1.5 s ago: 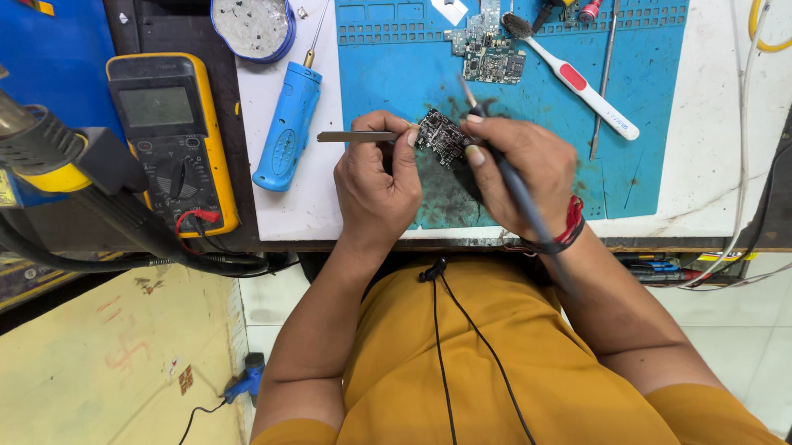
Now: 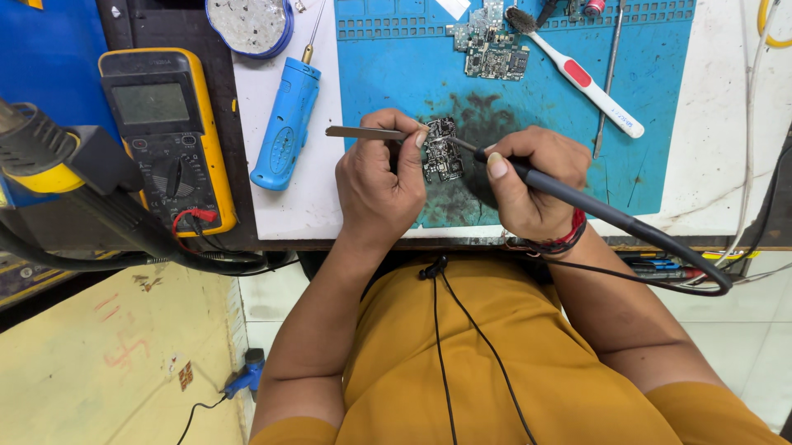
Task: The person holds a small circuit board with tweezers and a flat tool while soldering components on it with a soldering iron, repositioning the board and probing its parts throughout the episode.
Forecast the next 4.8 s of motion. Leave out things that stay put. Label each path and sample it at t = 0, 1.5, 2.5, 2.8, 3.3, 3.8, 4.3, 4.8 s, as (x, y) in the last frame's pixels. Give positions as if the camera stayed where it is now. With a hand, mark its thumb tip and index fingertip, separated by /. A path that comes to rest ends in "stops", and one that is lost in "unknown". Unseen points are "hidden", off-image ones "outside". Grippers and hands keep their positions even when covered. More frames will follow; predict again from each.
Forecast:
right hand: (496, 153)/(497, 158) (480, 152)/(485, 153) (477, 152)/(483, 151) (477, 154)/(482, 152) (477, 154)/(482, 152) (473, 156)/(480, 158) stops

